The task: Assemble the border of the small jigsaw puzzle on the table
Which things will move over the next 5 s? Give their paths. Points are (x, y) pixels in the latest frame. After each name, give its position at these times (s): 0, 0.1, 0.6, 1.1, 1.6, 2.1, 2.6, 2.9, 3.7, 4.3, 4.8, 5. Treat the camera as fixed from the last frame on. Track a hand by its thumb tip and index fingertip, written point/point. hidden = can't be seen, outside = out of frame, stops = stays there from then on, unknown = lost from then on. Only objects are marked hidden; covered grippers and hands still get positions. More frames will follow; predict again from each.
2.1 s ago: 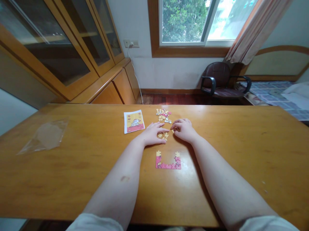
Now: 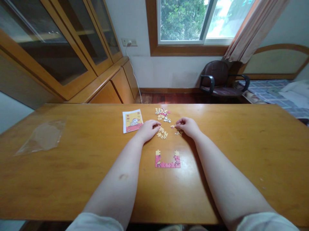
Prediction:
left hand: (159, 127)/(161, 126) (159, 127)/(161, 126) (157, 125)/(160, 125) (155, 126)/(161, 127) (151, 127)/(159, 124) (158, 130)/(161, 129) (151, 126)/(157, 125) (156, 126)/(160, 126) (158, 127)/(161, 126) (161, 130)/(163, 128) (159, 128)/(162, 127) (158, 129)/(162, 129)
right hand: (176, 126)/(177, 125) (176, 126)/(177, 124) (181, 123)/(182, 122) (182, 119)/(182, 122) stops

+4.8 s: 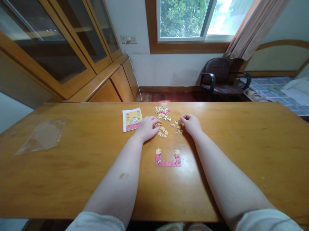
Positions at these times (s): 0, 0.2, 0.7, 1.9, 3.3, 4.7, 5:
yellow puzzle edge piece: hidden hidden (166, 134) (165, 134) (171, 131) stops
left hand: (159, 127)/(162, 125) (159, 128)/(163, 127) (154, 125)/(159, 125) (162, 134)/(166, 134) (169, 133)/(170, 134) stops
right hand: (181, 118)/(182, 121) (181, 118)/(181, 121) (181, 118)/(182, 121) (182, 115)/(181, 120) (173, 124)/(172, 124) stops

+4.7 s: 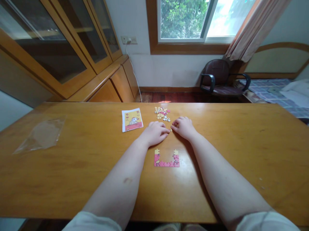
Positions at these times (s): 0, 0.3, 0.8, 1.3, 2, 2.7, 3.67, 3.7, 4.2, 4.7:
left hand: (168, 134)/(170, 134) (167, 134)/(170, 133) (167, 134)/(170, 132) (167, 134)/(170, 132) (167, 134)/(171, 132) (168, 138)/(172, 130) (164, 132)/(167, 126) stops
right hand: (172, 126)/(173, 126) (172, 127)/(173, 126) (171, 125)/(170, 125) (171, 127)/(169, 127) (171, 127)/(170, 128) (183, 116)/(181, 119) (172, 131)/(172, 130) (171, 132)/(171, 130) (176, 133)/(171, 130) (171, 134)/(170, 133)

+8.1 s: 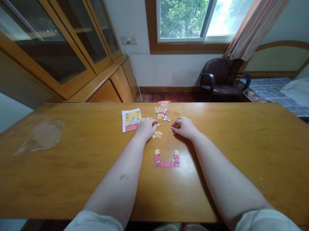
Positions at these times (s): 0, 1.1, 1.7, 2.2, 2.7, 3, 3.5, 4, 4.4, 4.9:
left hand: (156, 124)/(158, 123) (161, 131)/(160, 131) (161, 131)/(159, 131) (158, 126)/(159, 125) (146, 118)/(148, 116) (148, 114)/(150, 115) (154, 131)/(157, 131) (154, 135)/(159, 135) (153, 135)/(157, 135) (148, 134)/(152, 131)
right hand: (172, 128)/(173, 128) (174, 131)/(175, 131) (175, 131)/(175, 132) (183, 120)/(180, 120) (187, 117)/(186, 119) (192, 121)/(194, 126) (188, 125)/(192, 131) (184, 125)/(185, 129) stops

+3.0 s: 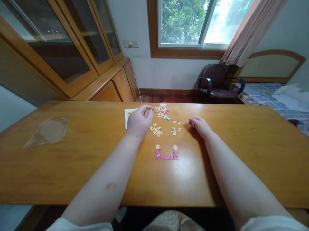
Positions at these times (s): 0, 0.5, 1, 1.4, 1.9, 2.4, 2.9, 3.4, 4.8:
left hand: (150, 111)/(152, 112) (154, 127)/(157, 128) (155, 132)/(159, 132) (153, 131)/(157, 132) (149, 131)/(153, 129) (150, 131)/(152, 129) (149, 131)/(149, 130) (151, 128)/(155, 123) (159, 138)/(160, 139)
right hand: (189, 119)/(191, 123) (186, 123)/(190, 129) (182, 123)/(183, 127) (181, 124)/(182, 128) (181, 124)/(183, 129) (181, 124)/(182, 129) (185, 120)/(184, 124) stops

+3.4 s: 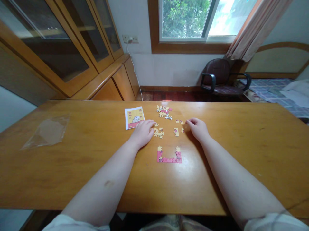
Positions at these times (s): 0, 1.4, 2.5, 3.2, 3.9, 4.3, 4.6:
yellow puzzle edge piece: (177, 134) (177, 134) (173, 134) (172, 134) stops
yellow jigsaw piece: (160, 136) (162, 138) (162, 140) (167, 137) (165, 134) (167, 134) (169, 136)
left hand: (152, 129)/(156, 124) (160, 139)/(161, 141) (165, 144)/(163, 140) (166, 136)/(166, 134) (162, 133)/(166, 133) (165, 134)/(167, 133) (167, 135)/(168, 134)
right hand: (187, 121)/(187, 125) (186, 121)/(187, 126) (175, 135)/(173, 131) (168, 141)/(171, 137) (173, 135)/(174, 138) (168, 141)/(170, 135) (169, 138)/(171, 135)

